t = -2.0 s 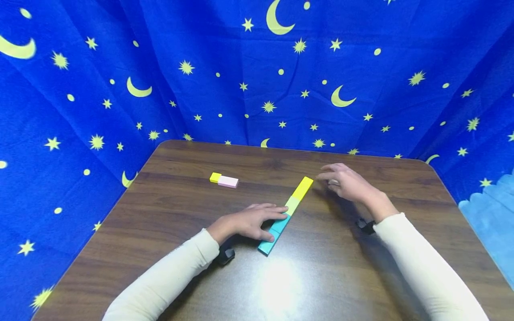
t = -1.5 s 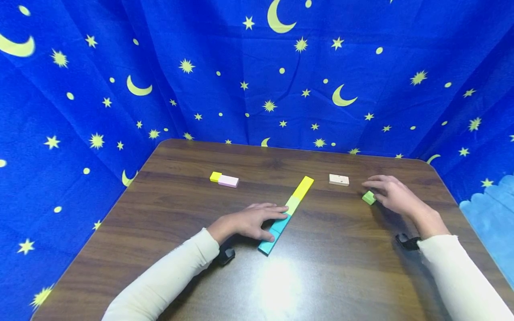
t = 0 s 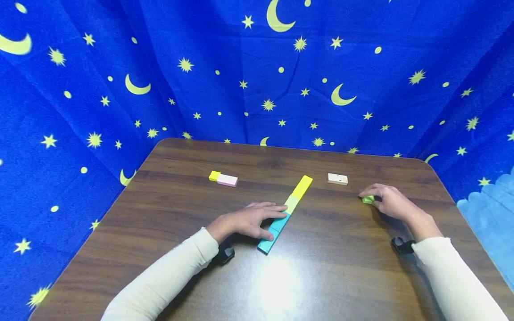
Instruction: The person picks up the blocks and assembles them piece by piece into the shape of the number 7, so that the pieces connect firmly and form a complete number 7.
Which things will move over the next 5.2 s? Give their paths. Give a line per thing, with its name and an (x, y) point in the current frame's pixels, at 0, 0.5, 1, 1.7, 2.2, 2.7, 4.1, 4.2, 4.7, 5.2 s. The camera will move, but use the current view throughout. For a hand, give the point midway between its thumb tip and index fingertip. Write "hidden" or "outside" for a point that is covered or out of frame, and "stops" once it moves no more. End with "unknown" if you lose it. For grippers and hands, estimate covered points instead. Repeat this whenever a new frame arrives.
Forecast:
small green block: (368, 199) (367, 198) (364, 188) (333, 171) (322, 170) (317, 170) (310, 173) stops
right hand: (365, 200) (363, 197) (360, 188) (330, 171) (321, 169) (313, 171) (308, 170) stops

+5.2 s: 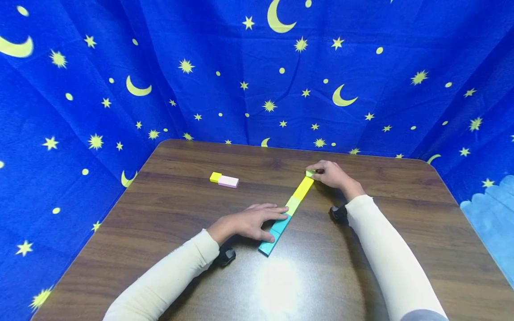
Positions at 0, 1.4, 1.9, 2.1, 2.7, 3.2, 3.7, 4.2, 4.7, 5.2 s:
right hand: (308, 173) (308, 173) (316, 170) (326, 171) (333, 176) (334, 178) (330, 180) (331, 180) (333, 178) (336, 175)

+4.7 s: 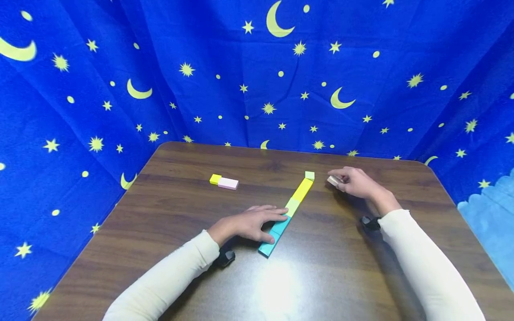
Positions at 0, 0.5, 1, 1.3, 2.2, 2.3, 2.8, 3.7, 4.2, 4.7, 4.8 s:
cream rectangular block: (335, 182) (338, 179) (332, 171) (320, 166) (288, 169) (287, 171) (288, 171) (293, 172) stops
right hand: (332, 179) (335, 176) (328, 170) (316, 163) (284, 167) (284, 169) (284, 171) (289, 171) stops

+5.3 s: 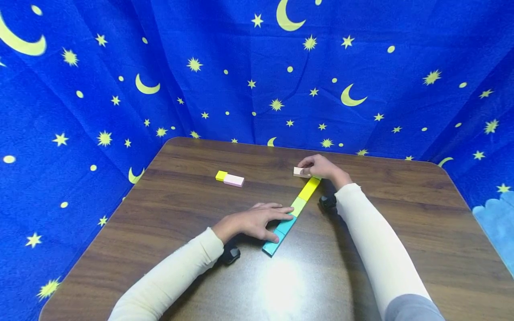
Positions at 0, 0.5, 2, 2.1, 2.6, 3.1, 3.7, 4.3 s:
left hand: (285, 229) (286, 228) (243, 218) unknown
right hand: (299, 169) (303, 169) (313, 176) (311, 176) (309, 178) stops

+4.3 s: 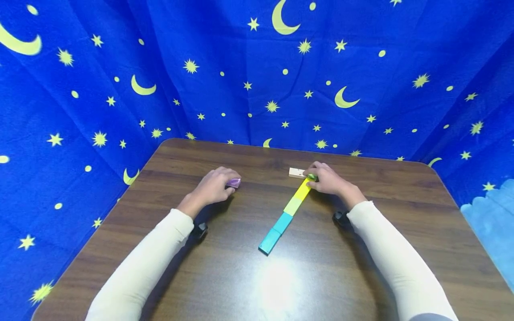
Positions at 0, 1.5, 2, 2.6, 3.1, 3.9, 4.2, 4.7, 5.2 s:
pink rectangular block: (232, 182) (233, 181) (239, 181) (257, 178) (266, 174) (272, 171) (277, 171) (282, 171) (282, 171)
left hand: (235, 183) (235, 182) (241, 181) (259, 179) (267, 175) (272, 171) (276, 171) (282, 171) (283, 171)

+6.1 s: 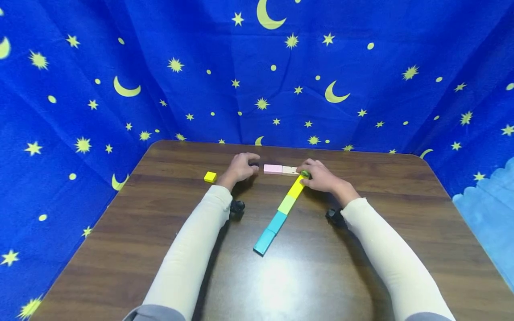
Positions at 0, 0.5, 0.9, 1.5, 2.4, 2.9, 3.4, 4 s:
left hand: (257, 163) (266, 168) (267, 167) (266, 166) (216, 170) (208, 175) stops

